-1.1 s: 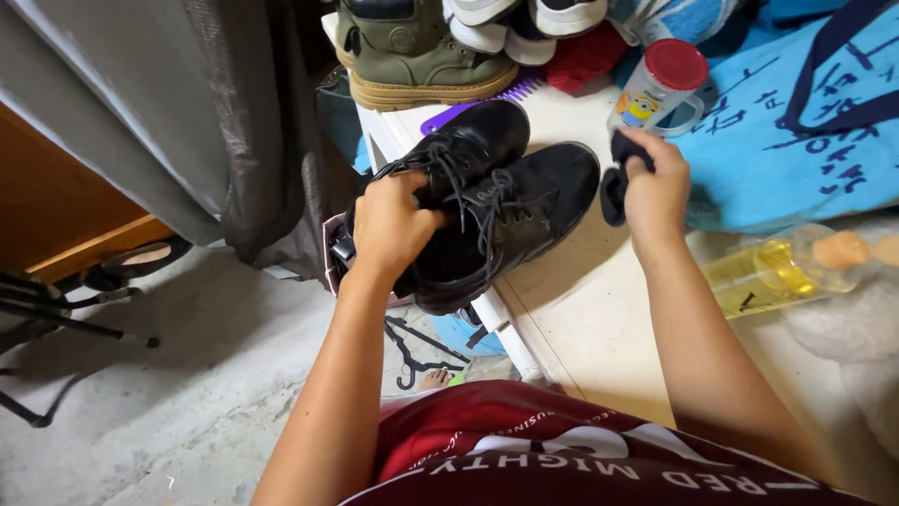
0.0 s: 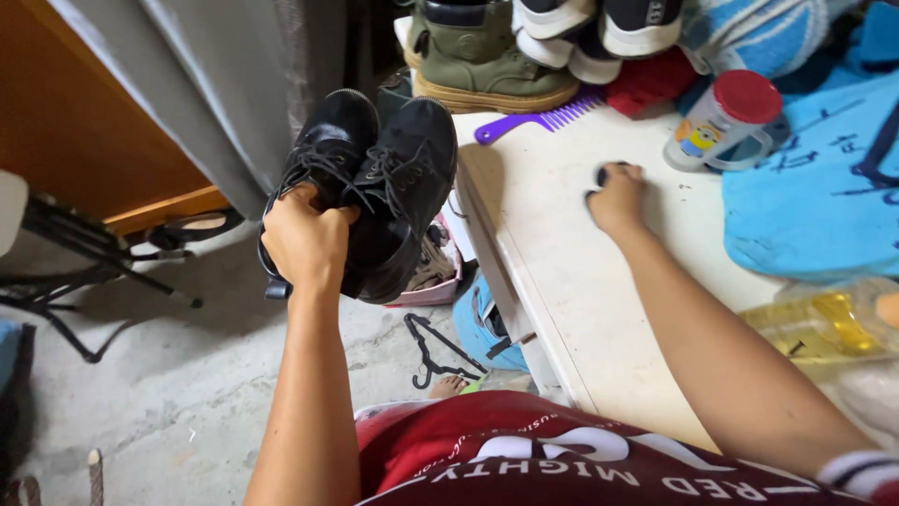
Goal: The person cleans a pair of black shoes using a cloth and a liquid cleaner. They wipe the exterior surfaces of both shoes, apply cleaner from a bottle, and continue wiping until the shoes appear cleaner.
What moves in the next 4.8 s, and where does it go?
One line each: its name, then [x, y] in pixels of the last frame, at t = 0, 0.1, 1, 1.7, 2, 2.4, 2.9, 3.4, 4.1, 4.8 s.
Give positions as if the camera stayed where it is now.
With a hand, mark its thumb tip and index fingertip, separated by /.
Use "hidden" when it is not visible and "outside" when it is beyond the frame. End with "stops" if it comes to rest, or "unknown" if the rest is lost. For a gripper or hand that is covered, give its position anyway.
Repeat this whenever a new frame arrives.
black lace-up shoe: [323, 162] [308, 163] [322, 151] [503, 144] [526, 151] [497, 167] stops
black lace-up shoe: [398, 197] [383, 195] [394, 196] [544, 219] [556, 225] [582, 214] [562, 232] [566, 220] stops
black cloth: [601, 180] [542, 171] [473, 205] [576, 293] [591, 300] [632, 286] [652, 288] [718, 246] [685, 247] [674, 267]
left hand: [348, 214]/[321, 198] [338, 214]/[307, 199] [345, 214]/[317, 201] [495, 193]/[490, 163] [520, 193]/[517, 165] [562, 219]/[537, 216] [557, 238]/[560, 213] [534, 190]/[553, 202] [561, 235]/[565, 216] [569, 220]/[562, 204]
right hand: [597, 190]/[602, 171] [544, 190]/[544, 172] [491, 203]/[483, 183] [588, 292]/[578, 263] [601, 304]/[593, 276] [656, 290]/[634, 270] [689, 299]/[670, 275] [751, 260]/[743, 251] [713, 265]/[708, 242] [706, 288]/[690, 260]

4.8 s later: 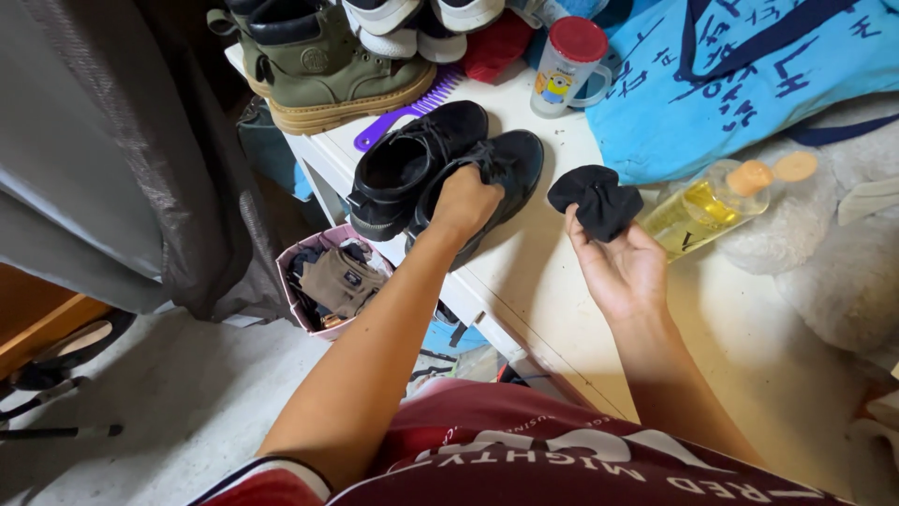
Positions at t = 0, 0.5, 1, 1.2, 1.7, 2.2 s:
black lace-up shoe: [489, 190] [494, 183] [439, 208] stops
black cloth: [596, 200] [591, 181] [437, 131] [396, 137] [467, 129] [537, 173]
left hand: [496, 189]/[485, 177] [475, 181]/[474, 178] [369, 189]/[365, 173] [330, 202]/[332, 187] [309, 212]/[315, 202] [408, 202]/[410, 187]
right hand: [626, 209]/[606, 190] [612, 183]/[597, 167] [470, 126]/[447, 119] [440, 127]/[418, 118] [484, 130]/[472, 121] [556, 182]/[551, 160]

